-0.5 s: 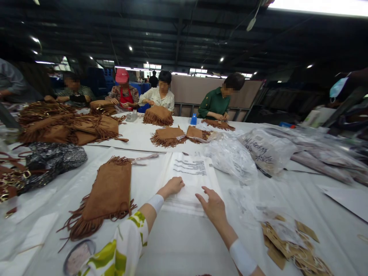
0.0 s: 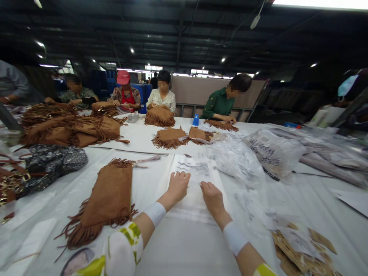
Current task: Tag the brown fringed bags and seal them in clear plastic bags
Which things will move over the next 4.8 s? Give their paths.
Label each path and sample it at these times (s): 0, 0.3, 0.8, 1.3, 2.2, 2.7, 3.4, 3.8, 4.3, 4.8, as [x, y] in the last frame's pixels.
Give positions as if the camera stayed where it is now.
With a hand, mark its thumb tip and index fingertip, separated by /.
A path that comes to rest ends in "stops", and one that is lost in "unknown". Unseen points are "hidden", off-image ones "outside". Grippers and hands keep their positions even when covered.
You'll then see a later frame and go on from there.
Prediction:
clear plastic bag with printed text: [190, 186] [190, 190] [194, 192] [185, 208] outside outside outside outside outside outside
left hand: [187, 185]/[188, 179] [162, 173]/[167, 173] unknown
right hand: [203, 185]/[202, 188] [223, 188]/[219, 190] [228, 193]/[228, 189] [225, 247]/[230, 246] outside outside outside outside outside unknown

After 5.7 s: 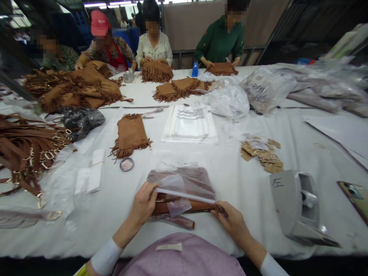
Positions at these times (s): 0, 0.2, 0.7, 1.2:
left hand: [155, 190]/[159, 187] [160, 184]/[160, 182] [155, 211]/[158, 201] [184, 212]/[190, 196]
right hand: [215, 210]/[215, 204] [215, 207]/[216, 199] [223, 208]/[219, 200] [220, 219]/[225, 213]

